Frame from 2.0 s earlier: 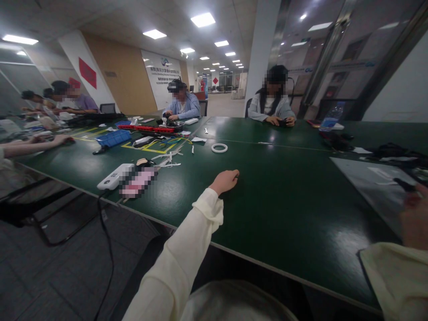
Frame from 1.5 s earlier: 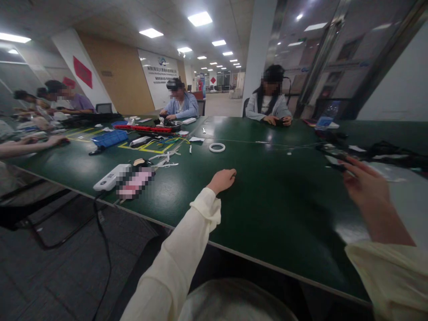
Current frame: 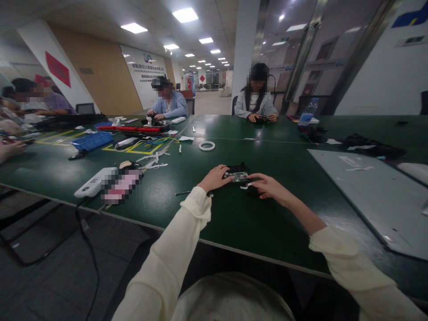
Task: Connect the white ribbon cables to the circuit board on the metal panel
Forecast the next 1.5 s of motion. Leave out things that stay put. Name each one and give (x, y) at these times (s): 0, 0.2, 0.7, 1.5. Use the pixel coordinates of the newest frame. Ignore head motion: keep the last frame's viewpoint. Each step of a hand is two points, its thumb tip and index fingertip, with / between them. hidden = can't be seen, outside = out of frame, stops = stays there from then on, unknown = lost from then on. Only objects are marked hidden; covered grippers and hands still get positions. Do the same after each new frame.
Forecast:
long white ribbon cable: (245, 186) (246, 186) (250, 187) (218, 169)
right hand: (252, 183)/(249, 178) (253, 183)/(254, 180) (259, 187)/(261, 187) (223, 170)/(221, 173)

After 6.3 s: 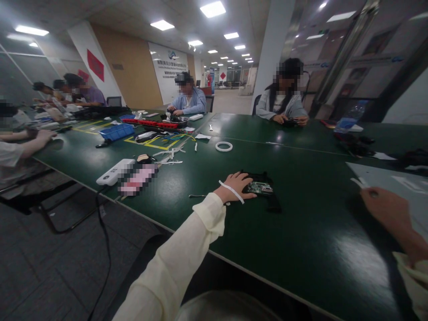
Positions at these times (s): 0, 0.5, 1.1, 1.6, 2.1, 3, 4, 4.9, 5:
green circuit board in black bracket: (260, 188) (263, 190) (265, 168) (286, 175) (307, 198) (297, 203) (297, 203) (284, 199) (285, 199)
gray metal panel: (401, 193) (402, 207) (427, 234) (379, 230) (354, 226) (313, 217) (303, 221) (299, 217) (299, 217)
long white ribbon cable: (232, 190) (231, 189) (218, 175) (226, 174) (246, 189) (216, 185) (212, 183) (239, 202) (239, 204)
short white ribbon cable: (356, 183) (340, 184) (295, 190) (264, 226) (262, 236) (310, 185) (305, 189) stops
short white ribbon cable: (364, 182) (344, 182) (297, 186) (260, 215) (255, 224) (311, 181) (311, 186) stops
left hand: (257, 198)/(254, 180) (255, 199)/(253, 183) (244, 175)/(241, 164) (254, 178)/(253, 164) (273, 200)/(276, 186) (243, 187)/(237, 178) (241, 189)/(235, 176) (261, 203)/(262, 189) (262, 204)/(262, 189)
right hand: (361, 190)/(362, 194) (345, 192)/(341, 193) (307, 198)/(303, 204) (275, 231)/(276, 239) (276, 241)/(275, 248) (317, 193)/(312, 196) stops

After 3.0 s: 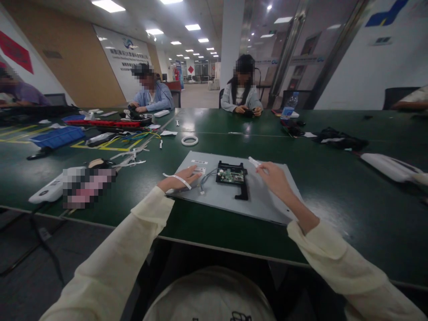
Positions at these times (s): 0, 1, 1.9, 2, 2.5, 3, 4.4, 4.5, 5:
gray metal panel: (234, 186) (227, 191) (222, 186) stops
long white ribbon cable: (179, 178) (170, 176) (200, 190) (201, 192) (203, 191) (201, 189) (207, 179) (207, 179) (204, 177)
short white ribbon cable: (253, 164) (254, 168) (254, 167) (255, 167) (254, 166) (253, 165) (231, 175) stops
short white ribbon cable: (254, 160) (257, 165) (257, 163) (257, 164) (258, 163) (258, 162) (235, 166) stops
left hand: (202, 176)/(199, 168) (197, 177)/(194, 167) (219, 186)/(220, 174) (220, 187)/(220, 174) (220, 186)/(219, 174) (218, 184)/(217, 172) (225, 169)/(228, 171) (224, 168)/(227, 169) (221, 168)/(224, 169)
right hand: (258, 169)/(256, 173) (260, 172)/(259, 175) (261, 172)/(259, 175) (261, 172)/(258, 175) (260, 171)/(258, 175) (259, 169)/(257, 172) (236, 172)/(238, 176) (236, 172)/(240, 176) (236, 176)/(243, 179)

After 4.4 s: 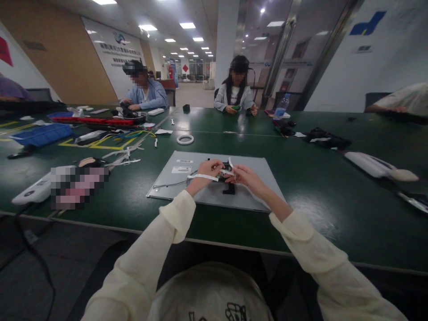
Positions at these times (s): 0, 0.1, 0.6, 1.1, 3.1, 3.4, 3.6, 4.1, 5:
long white ribbon cable: (203, 177) (203, 176) (200, 175) (197, 175) (212, 168) (212, 168) (212, 168) (212, 168) (207, 173)
short white ribbon cable: (227, 172) (226, 171) (225, 171) (229, 153) (223, 161) (227, 163) stops
short white ribbon cable: (231, 163) (231, 163) (233, 164) (236, 146) (232, 161) (231, 162) (231, 163) (235, 165) (231, 171)
left hand: (221, 167)/(223, 168) (220, 166)/(223, 167) (217, 165)/(220, 167) (209, 160)/(212, 155) (221, 167)/(226, 165) (221, 166)/(226, 163) (221, 166)/(226, 162) (221, 166)/(226, 164) (228, 168)/(225, 173)
right hand: (231, 169)/(233, 173) (231, 169)/(235, 174) (231, 173)/(238, 176) (231, 155)/(237, 157) (235, 171)/(235, 168) (234, 172)/(235, 169) (234, 172)/(236, 169) (234, 174)/(239, 170) (232, 173)/(232, 178)

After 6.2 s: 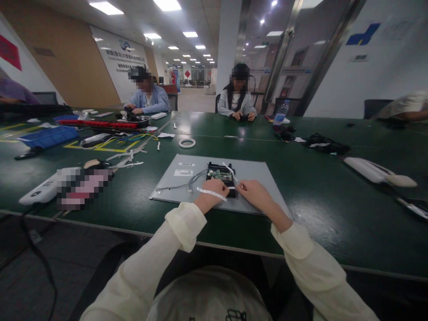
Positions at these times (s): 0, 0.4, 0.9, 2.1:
right hand: (237, 187)/(241, 192) (237, 188)/(243, 191) (244, 187)/(247, 185) (222, 197)/(216, 192)

